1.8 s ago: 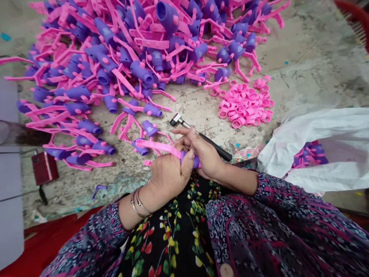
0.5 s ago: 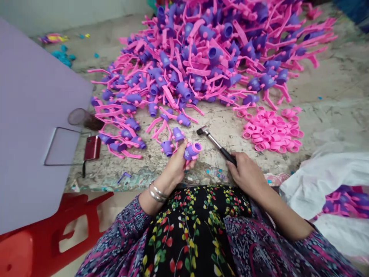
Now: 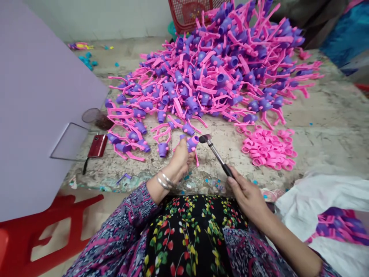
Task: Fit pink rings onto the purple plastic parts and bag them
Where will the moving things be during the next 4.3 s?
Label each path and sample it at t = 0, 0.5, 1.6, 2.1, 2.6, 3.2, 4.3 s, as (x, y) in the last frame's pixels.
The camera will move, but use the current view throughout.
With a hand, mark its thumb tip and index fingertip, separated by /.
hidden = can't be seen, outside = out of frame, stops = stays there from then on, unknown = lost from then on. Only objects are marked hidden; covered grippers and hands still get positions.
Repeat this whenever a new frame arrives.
small hammer with black handle: (219, 158) (260, 148) (224, 153) stops
purple part with pink legs and ring: (193, 143) (194, 141) (368, 229) hidden hidden hidden hidden
left hand: (186, 137)/(190, 148) (189, 137)/(192, 146) (207, 186)/(207, 178) (190, 184)/(191, 176) (191, 185)/(193, 178) stops
right hand: (234, 180)/(229, 165) (243, 178)/(243, 160) outside/(366, 223) (260, 203)/(253, 194) (270, 213)/(267, 205) (248, 204)/(242, 197) (324, 230)/(337, 242)

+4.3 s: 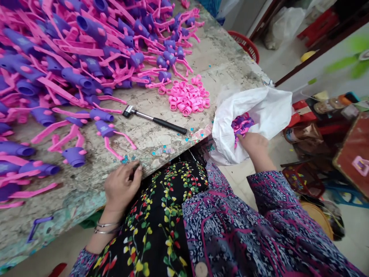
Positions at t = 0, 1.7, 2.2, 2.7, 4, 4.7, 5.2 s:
small hammer with black handle: (155, 120) (155, 120) (155, 120) (155, 120) outside outside outside
bunch of purple and pink parts: (20, 150) (20, 150) (20, 150) (20, 150) (20, 150) (20, 150) (15, 159)
right hand: (239, 135)/(245, 137) (135, 193)/(120, 189) unknown

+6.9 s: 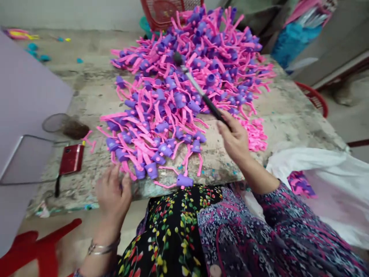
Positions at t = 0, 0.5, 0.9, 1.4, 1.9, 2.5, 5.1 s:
small hammer with black handle: (203, 95) (256, 113) (277, 120) stops
purple part with pink legs: (184, 182) (186, 180) (180, 178) (187, 164) (192, 161) (190, 168) (181, 162)
heap of pink rings: (255, 134) (255, 134) (255, 134) (241, 131) stops
left hand: (130, 175)/(122, 161) (188, 184)/(195, 174) (185, 181)/(190, 171) (196, 172)/(193, 156) (199, 167)/(194, 141) (200, 180)/(197, 162) (180, 149)/(184, 170)

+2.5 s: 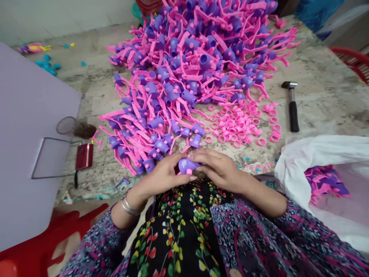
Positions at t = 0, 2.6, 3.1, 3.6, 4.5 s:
purple part with pink legs: (188, 165) (179, 159) hidden hidden (191, 160)
left hand: (193, 178)/(192, 160) (172, 147)/(179, 168) unknown

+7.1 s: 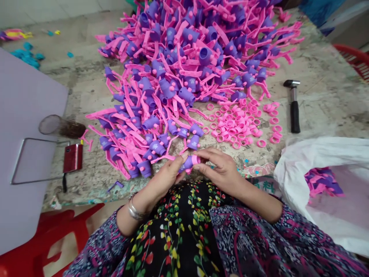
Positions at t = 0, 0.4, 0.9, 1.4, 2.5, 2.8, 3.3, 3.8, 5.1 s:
purple part with pink legs: (187, 164) (187, 167) (187, 169) (187, 167) (195, 175) (199, 177) (309, 158) hidden hidden
purple part with pink legs: (194, 142) (194, 142) (194, 142) (194, 142) (194, 142) (194, 142) (194, 142) (198, 143) (194, 160)
pink ring: (195, 160) (195, 167) (194, 170) (195, 166) (204, 178) (207, 179) (332, 159) hidden hidden
right hand: (195, 167)/(190, 155) (194, 172)/(187, 162) (195, 177)/(191, 169) (195, 174)/(190, 163) (196, 143)/(183, 153) (197, 146)/(183, 156) (325, 159)/(287, 148) (313, 163)/(298, 153) (211, 158)/(209, 148)

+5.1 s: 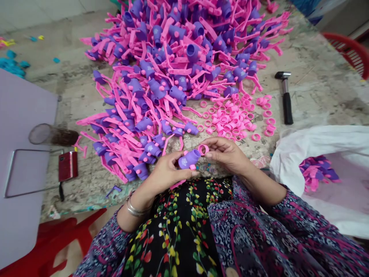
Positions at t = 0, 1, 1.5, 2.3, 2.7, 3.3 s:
purple part with pink legs: (189, 159) (189, 170) stops
pink ring: (204, 150) (209, 157) (209, 151) (204, 158) (203, 161) (202, 162)
left hand: (198, 172)/(193, 161) (197, 185)/(190, 172) (197, 183)/(190, 172) (197, 180)/(190, 169) (195, 178)/(187, 169) (195, 176)/(187, 168)
right hand: (204, 156)/(202, 146) (216, 165)/(207, 150) (217, 152)/(207, 147) (208, 159)/(203, 151) (206, 159)/(203, 156) (204, 160)/(202, 158)

